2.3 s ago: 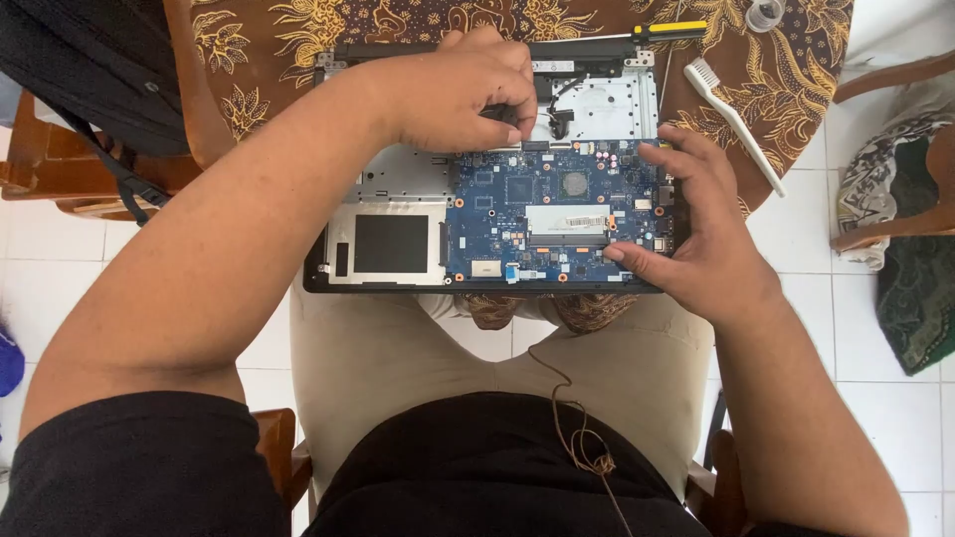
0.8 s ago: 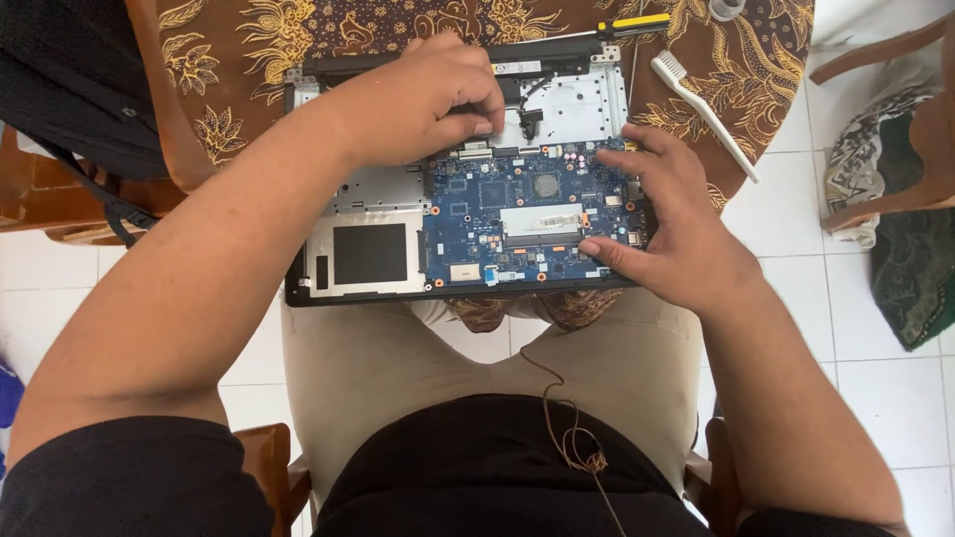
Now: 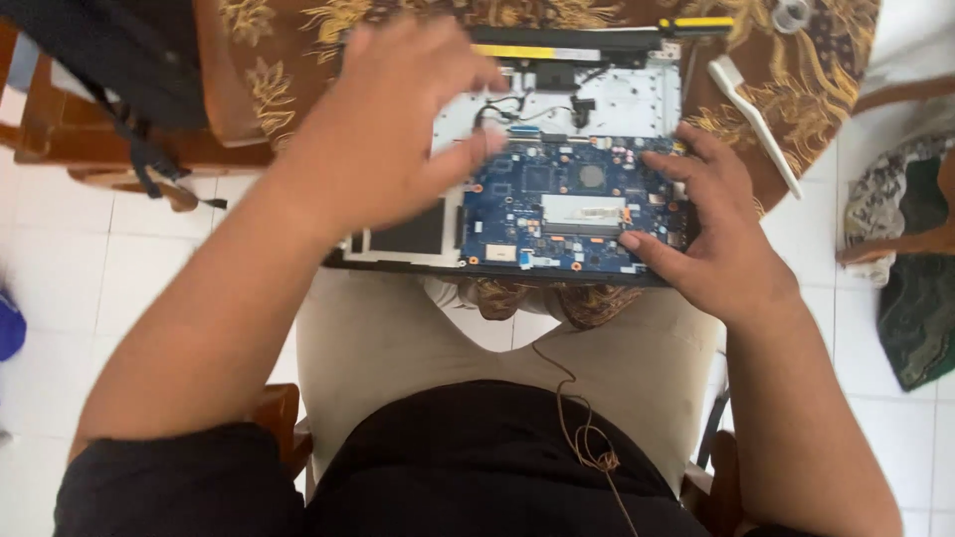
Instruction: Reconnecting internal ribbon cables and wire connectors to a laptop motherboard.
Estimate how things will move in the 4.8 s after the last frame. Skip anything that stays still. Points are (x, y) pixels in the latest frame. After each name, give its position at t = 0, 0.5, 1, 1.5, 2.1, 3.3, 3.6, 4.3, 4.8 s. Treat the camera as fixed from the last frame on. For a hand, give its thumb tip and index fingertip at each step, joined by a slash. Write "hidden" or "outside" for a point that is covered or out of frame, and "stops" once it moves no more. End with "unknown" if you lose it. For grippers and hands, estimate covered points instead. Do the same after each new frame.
left hand: (503, 138)/(498, 95) (475, 270)/(459, 196) (483, 279)/(474, 221) (491, 251)/(487, 235) (488, 228)/(486, 233) (499, 238)/(490, 235) (495, 233)/(487, 235) (500, 239)/(489, 236) (503, 240)/(489, 235)
right hand: (630, 239)/(646, 160) (634, 232)/(648, 164) (607, 234)/(629, 191) (527, 273)/(524, 263) (532, 265)/(524, 268) (536, 264)/(527, 272) (534, 266)/(524, 271) (539, 268)/(540, 261) (525, 260)/(533, 260)

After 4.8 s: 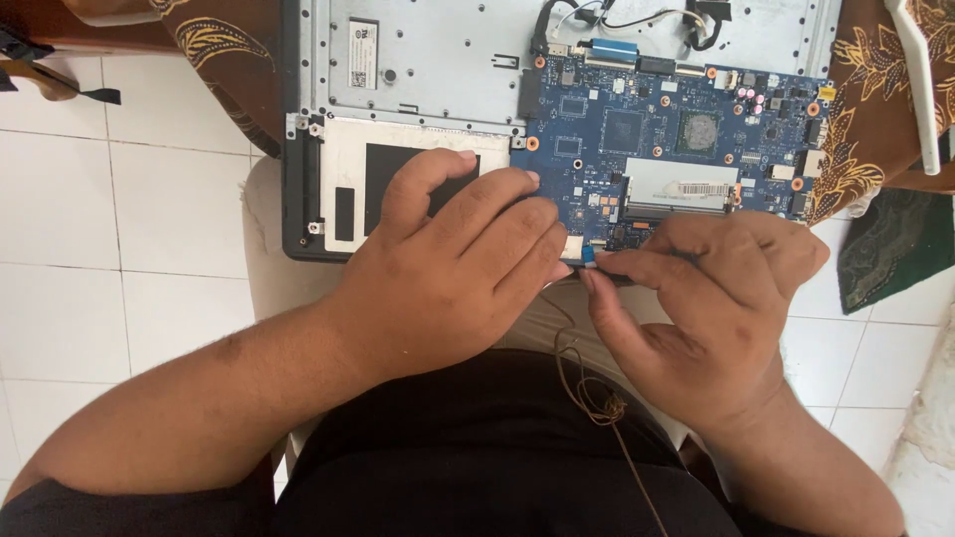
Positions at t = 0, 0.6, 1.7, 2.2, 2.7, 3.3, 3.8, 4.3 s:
right hand: (589, 261)/(603, 264) (591, 260)/(607, 241) (593, 259)/(602, 271) (598, 256)/(602, 266) (604, 258)/(599, 274) (595, 256)/(609, 260) (610, 259)/(600, 262) (602, 259)/(612, 260)

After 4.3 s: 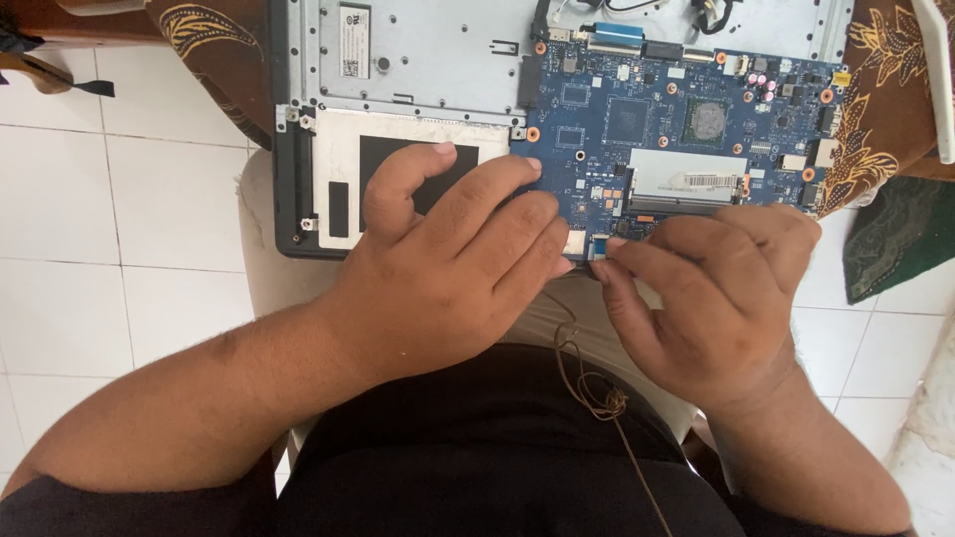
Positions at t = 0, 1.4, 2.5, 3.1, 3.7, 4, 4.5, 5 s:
small white ribbon cable with blue tab: (601, 248) (614, 273) stops
left hand: (571, 238)/(542, 228) (570, 242)/(541, 230) (567, 262)/(554, 237) (578, 292)/(542, 138) (562, 273)/(506, 119) (567, 272)/(520, 130) (573, 272)/(528, 137) (557, 251)/(532, 152)
right hand: (605, 255)/(615, 256) (746, 250)/(696, 209) (673, 294)/(725, 191) (767, 235)/(792, 147) (768, 270)/(864, 85) (761, 270)/(853, 85) (770, 271)/(851, 104) (768, 256)/(846, 107)

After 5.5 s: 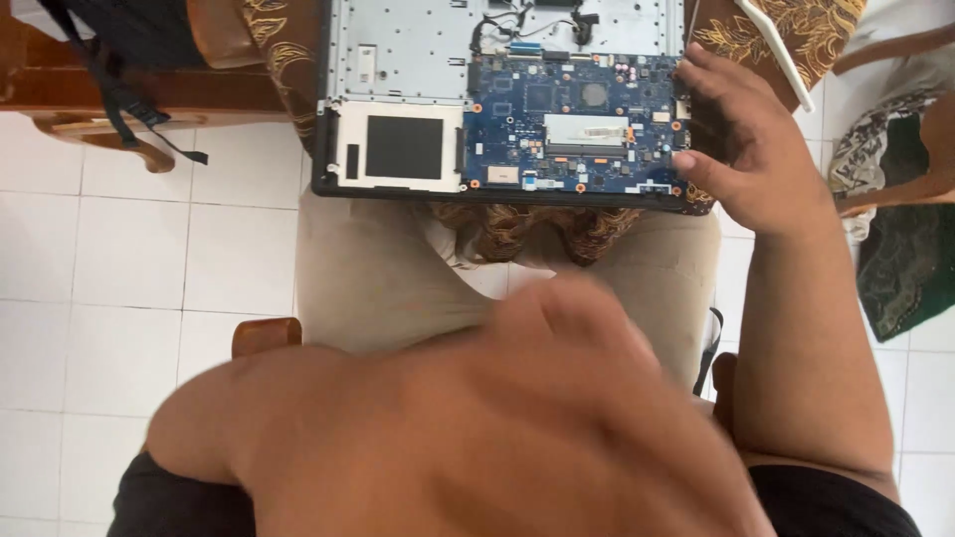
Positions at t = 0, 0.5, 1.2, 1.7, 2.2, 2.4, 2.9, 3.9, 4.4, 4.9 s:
black-sleeved wire bundle with connector: (476, 36) (476, 36) (476, 36) (476, 36) (500, 19) (492, 30) (499, 34) (502, 43) (504, 50) (503, 60)
left hand: (644, 370)/(669, 258) (580, 483)/(628, 337) (457, 167)/(534, 94) (482, 18)/outside (499, 3)/(481, 32) (494, 13)/(473, 30) (487, 25)/(467, 46) (498, 27)/(481, 43) (500, 30)/(480, 42) (484, 45)/(477, 53)
right hand: (678, 156)/(682, 68) (690, 143)/(690, 67) (687, 108)/(696, 58) (602, 25)/(600, 13) outside outside outside/(501, 2) (509, 13)/(498, 18) (512, 25)/(511, 36) (509, 38)/(512, 40)

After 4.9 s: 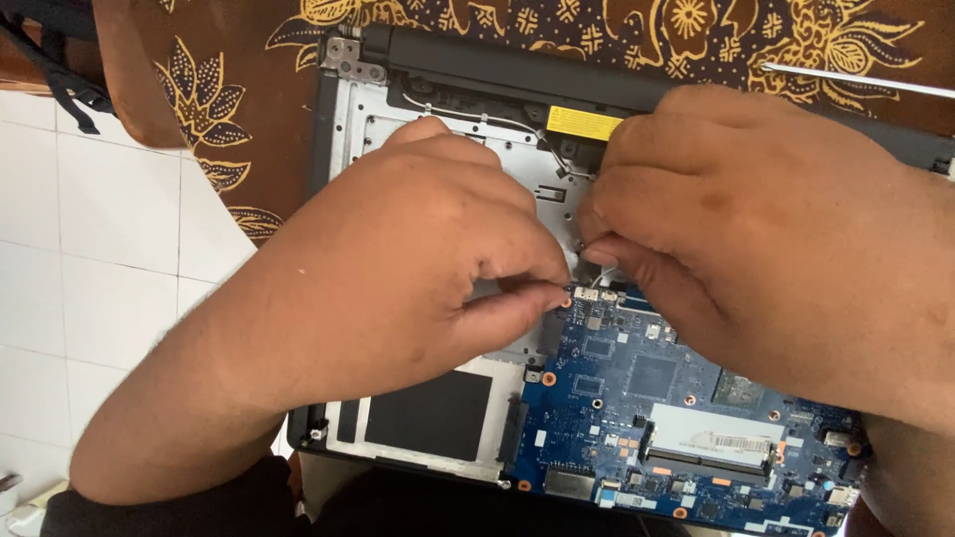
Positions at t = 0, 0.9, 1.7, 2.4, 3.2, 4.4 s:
left hand: (560, 302)/(546, 309) (570, 394)/(535, 301) (559, 378)/(521, 304) (561, 390)/(523, 291) (568, 308)/(575, 283) (559, 328)/(578, 283)
right hand: (601, 247)/(605, 241) (590, 257)/(597, 246) (612, 260)/(616, 271) (589, 263)/(602, 259) (619, 255)/(617, 246) (608, 297)/(608, 280)

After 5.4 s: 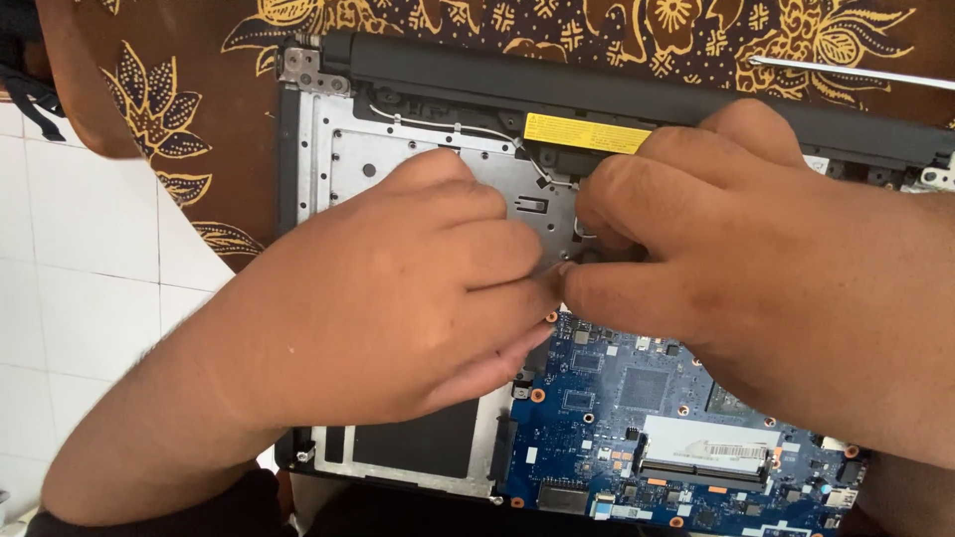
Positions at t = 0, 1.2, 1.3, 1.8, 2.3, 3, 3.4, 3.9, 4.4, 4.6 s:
left hand: (555, 326)/(521, 313) (567, 361)/(585, 297) (560, 364)/(587, 302) (562, 367)/(580, 302) (557, 366)/(585, 302) (552, 372)/(578, 308) (556, 366)/(582, 302) (556, 365)/(579, 304) (550, 362)/(573, 300) (545, 354)/(560, 300)
right hand: (708, 258)/(612, 304) (653, 270)/(625, 296) (646, 279)/(614, 290) (649, 255)/(608, 273) (656, 250)/(607, 287) (654, 268)/(610, 282) (650, 273)/(604, 280) (633, 287)/(604, 296) (650, 273)/(610, 297) (638, 277)/(604, 299)

